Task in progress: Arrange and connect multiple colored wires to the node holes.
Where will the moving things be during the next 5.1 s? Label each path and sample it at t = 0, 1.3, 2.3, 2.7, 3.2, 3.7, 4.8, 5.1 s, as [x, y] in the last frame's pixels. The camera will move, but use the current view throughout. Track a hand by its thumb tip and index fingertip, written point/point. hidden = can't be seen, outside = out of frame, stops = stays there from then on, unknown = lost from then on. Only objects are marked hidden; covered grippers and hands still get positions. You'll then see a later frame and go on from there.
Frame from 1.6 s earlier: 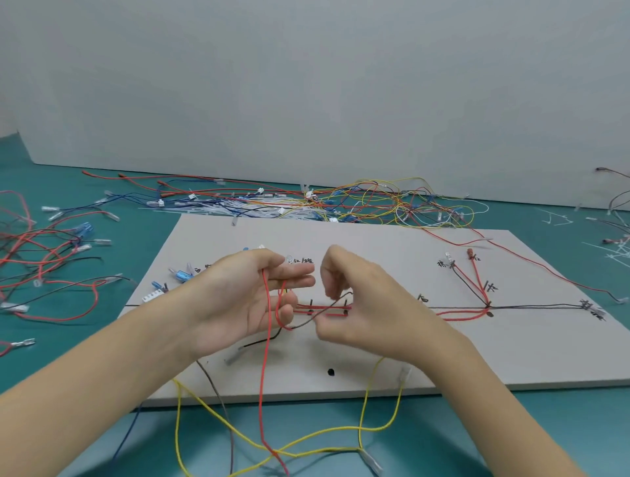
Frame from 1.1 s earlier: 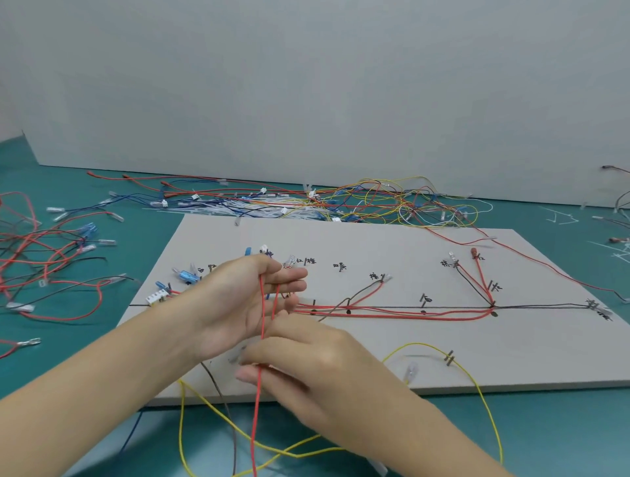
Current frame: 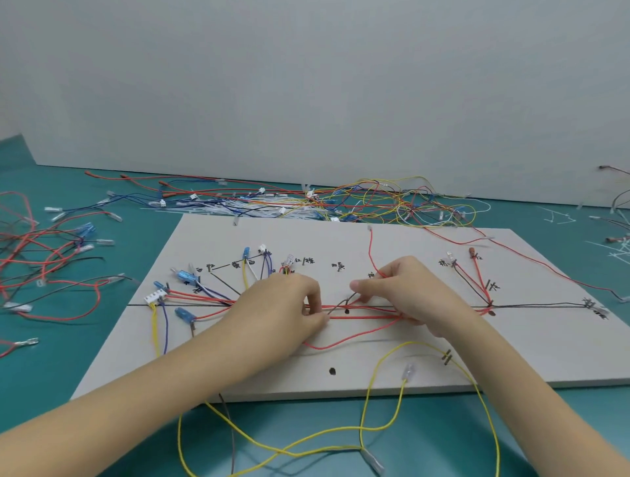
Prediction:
red and black wire: [378, 272] [379, 236] [355, 223] [347, 234] [356, 237] [335, 244] [317, 237] [314, 237]
left hand: [328, 307]/[316, 311] [360, 303]/[361, 322] [353, 256]/[357, 262] [347, 253]/[347, 257] [342, 245]/[345, 250] [324, 241]/[329, 244] [312, 253]/[318, 252] [305, 243]/[312, 238]
right hand: [347, 281]/[366, 302] [436, 199]/[406, 204] [387, 218]/[393, 219] [354, 283]/[356, 291] [349, 288]/[359, 295] [336, 278]/[339, 288] [318, 244]/[323, 261] [312, 243]/[314, 251]

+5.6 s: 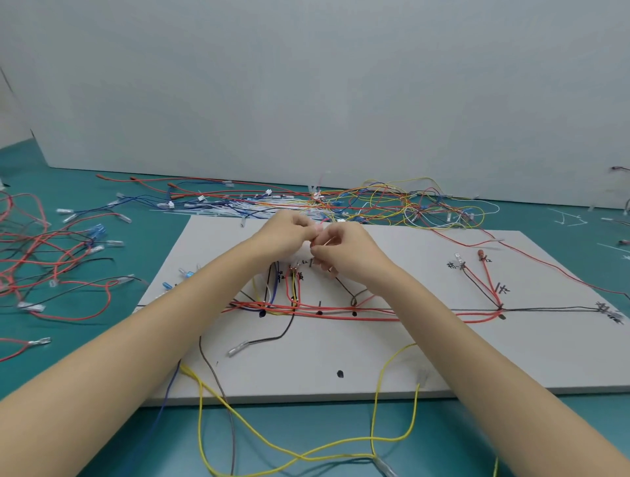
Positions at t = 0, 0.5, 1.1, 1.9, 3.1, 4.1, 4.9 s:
red and black wire: [320, 231] [309, 237] [293, 229] [332, 234] [298, 254] [374, 286] [405, 305]
left hand: [320, 226]/[320, 242] [305, 232]/[311, 230] [290, 243]/[295, 240] [314, 244]/[321, 245] [333, 276]/[331, 279] [352, 300]/[355, 302] [353, 303]/[357, 304]
right hand: [317, 248]/[316, 251] [326, 261]/[323, 255] [325, 259]/[312, 253] [319, 262]/[315, 259] [319, 222]/[310, 252] [376, 214]/[362, 209] [450, 247]/[433, 235]

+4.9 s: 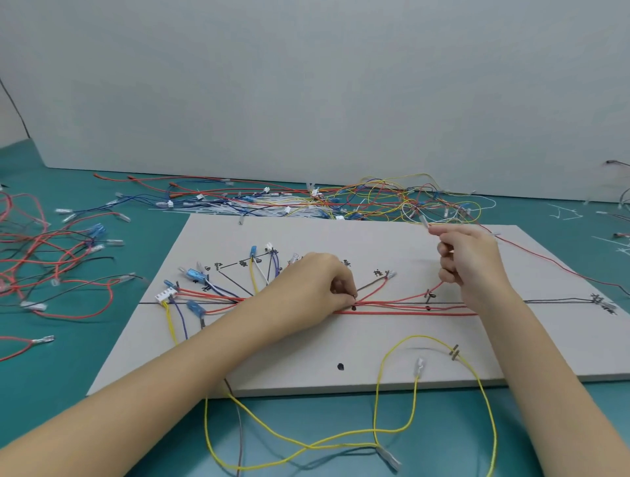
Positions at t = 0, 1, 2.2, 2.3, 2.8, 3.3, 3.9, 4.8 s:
red and black wire: [404, 299] [414, 298] [415, 301] [413, 301] [414, 302] [414, 301] [390, 299] [372, 287]
left hand: [352, 297]/[356, 298] [353, 297]/[357, 297] [353, 297]/[357, 298] [353, 297]/[357, 298] [353, 297]/[357, 298] [355, 296]/[358, 299] [328, 288]/[326, 294] [312, 279]/[311, 285]
right hand: [447, 242]/[430, 230] [503, 255]/[492, 270] [511, 288]/[510, 288] [512, 287]/[507, 293] [485, 271]/[496, 283] [483, 272]/[487, 277] [473, 276]/[469, 279] [441, 252]/[448, 258]

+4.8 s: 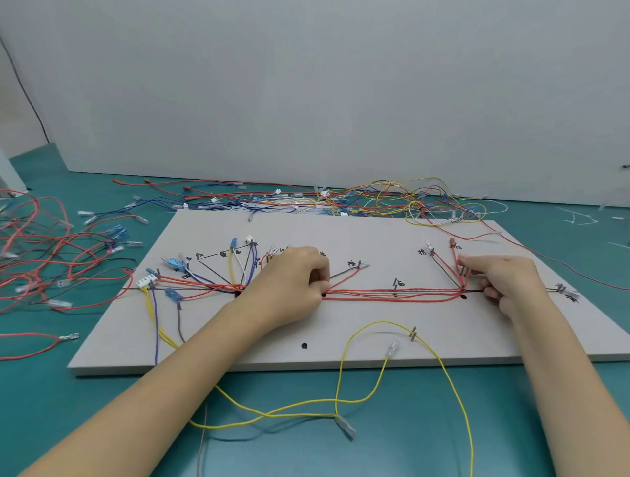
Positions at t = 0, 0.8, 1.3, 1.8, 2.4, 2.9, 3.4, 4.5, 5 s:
left hand: [325, 282]/[324, 288] [325, 280]/[325, 287] [327, 278]/[326, 285] [327, 279]/[325, 287] [326, 280]/[325, 287] [326, 281]/[325, 288] [327, 282]/[327, 287] [323, 283]/[360, 280] [324, 282]/[360, 282]
right hand: [453, 257]/[460, 262] [457, 256]/[465, 270] [459, 258]/[465, 269] [459, 263]/[464, 270] [457, 253]/[468, 258] [457, 255]/[464, 263] [461, 270]/[460, 269] [461, 277]/[467, 269] [453, 274]/[460, 270]

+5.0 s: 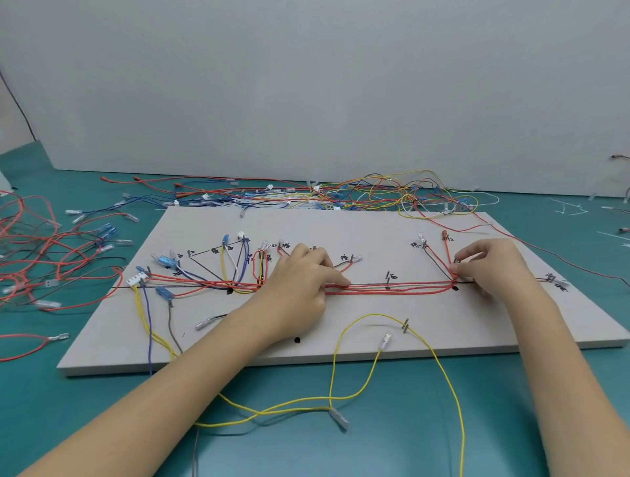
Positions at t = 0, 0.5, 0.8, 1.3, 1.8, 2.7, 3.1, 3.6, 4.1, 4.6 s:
blue, red and white wire with connectors: [151, 349] [151, 349] [151, 349] [154, 363] [161, 361] [277, 299] [272, 299] [292, 266] [297, 216] [309, 254]
left hand: [317, 277]/[353, 276] [218, 243]/[246, 255] [148, 271]/[182, 277] [161, 299]/[163, 289] [164, 304]/[169, 295] [273, 246]/[246, 242] [250, 253]/[229, 250] [159, 274]/[159, 272] [130, 279]/[149, 264] [138, 292]/[150, 270]
right hand: [445, 266]/[452, 262] [449, 253]/[451, 249] [442, 245]/[436, 247] [436, 249]/[431, 256] [436, 251]/[430, 258] [358, 221]/[346, 245] [270, 247]/[260, 263] [279, 246]/[252, 248] [319, 228]/[291, 231] [333, 256]/[319, 258]

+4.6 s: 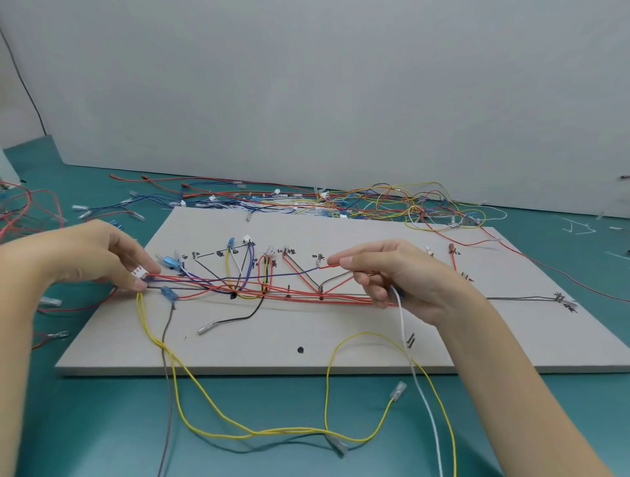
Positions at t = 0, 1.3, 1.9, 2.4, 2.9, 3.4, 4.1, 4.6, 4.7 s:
blue, red and white wire with connectors: [323, 266] [319, 246] [320, 250] [320, 255] [320, 253] [320, 251] [320, 261] [321, 294] [320, 295]
left hand: [141, 292]/[153, 270] [137, 289]/[130, 275] [136, 286]/[131, 274] [132, 286]/[139, 272] [143, 290]/[134, 274] [139, 291]/[132, 279] [156, 299]/[142, 274] [301, 283]/[302, 286] [308, 292]/[314, 297]
right hand: [341, 265]/[326, 267] [407, 237]/[375, 226] [434, 228]/[421, 206] [422, 232]/[422, 216] [425, 230]/[430, 217] [423, 232]/[428, 219] [419, 234]/[416, 221] [401, 243]/[395, 235] [397, 242]/[391, 239]

